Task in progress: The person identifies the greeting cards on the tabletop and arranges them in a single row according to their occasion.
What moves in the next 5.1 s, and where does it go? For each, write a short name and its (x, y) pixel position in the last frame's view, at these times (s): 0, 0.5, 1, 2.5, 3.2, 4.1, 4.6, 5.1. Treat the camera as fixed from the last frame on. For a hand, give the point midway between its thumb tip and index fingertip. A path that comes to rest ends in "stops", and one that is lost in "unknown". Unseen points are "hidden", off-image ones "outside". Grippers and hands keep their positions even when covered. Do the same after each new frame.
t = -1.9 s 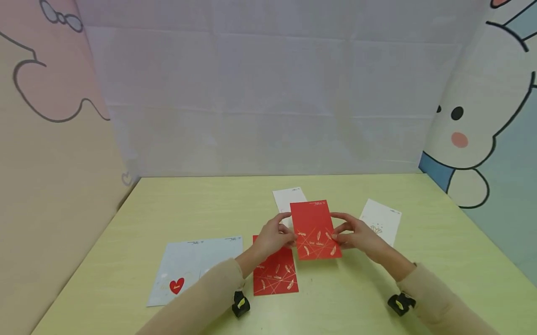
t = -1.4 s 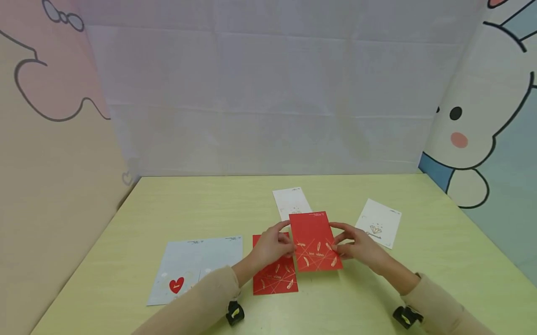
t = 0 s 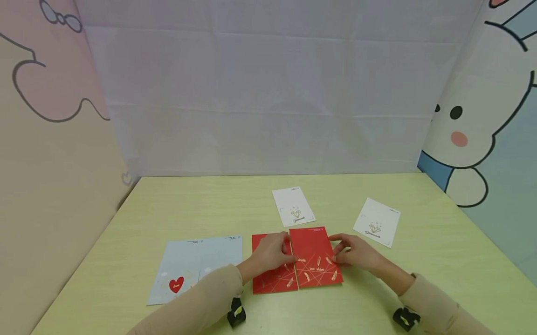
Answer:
red greeting card with gold pattern: (315, 257) (315, 257) (314, 258) (310, 239) stops
left hand: (294, 250) (293, 251) (293, 250) (317, 210) (345, 216) (361, 217) (360, 217) (362, 222)
right hand: (329, 249) (327, 251) (326, 252) (397, 206) (407, 213) (405, 219) (405, 221) (400, 221)

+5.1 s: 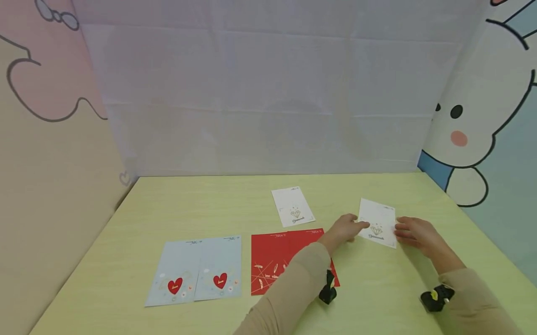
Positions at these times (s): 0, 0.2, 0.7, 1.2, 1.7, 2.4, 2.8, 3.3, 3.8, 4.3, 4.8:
white greeting card with diamond: (378, 222) (377, 222) (377, 223) (374, 222) (370, 222) (361, 227) (365, 238) (372, 247) (371, 252) stops
left hand: (362, 222) (362, 222) (359, 221) (357, 226) (350, 223) (338, 219) (342, 227) (347, 234) (353, 244) (356, 250) (354, 249)
right hand: (400, 221) (404, 221) (398, 222) (391, 222) (386, 222) (377, 220) (379, 223) (382, 233) (382, 239) stops

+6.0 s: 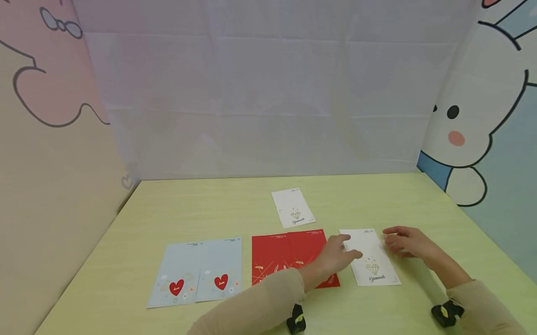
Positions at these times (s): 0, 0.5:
left hand: (355, 245) (309, 210)
right hand: (383, 236) (374, 205)

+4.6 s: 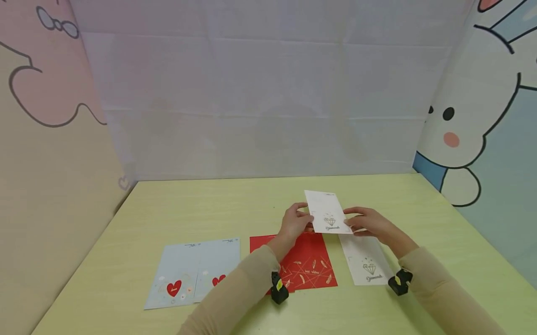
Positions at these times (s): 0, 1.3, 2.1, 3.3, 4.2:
white greeting card with diamond: (326, 212) (376, 231) (398, 247) (407, 253) (402, 254)
left hand: (309, 210) (357, 231) (381, 244) (395, 255) (394, 256)
right hand: (343, 217) (390, 228) (410, 238) (419, 245) (421, 243)

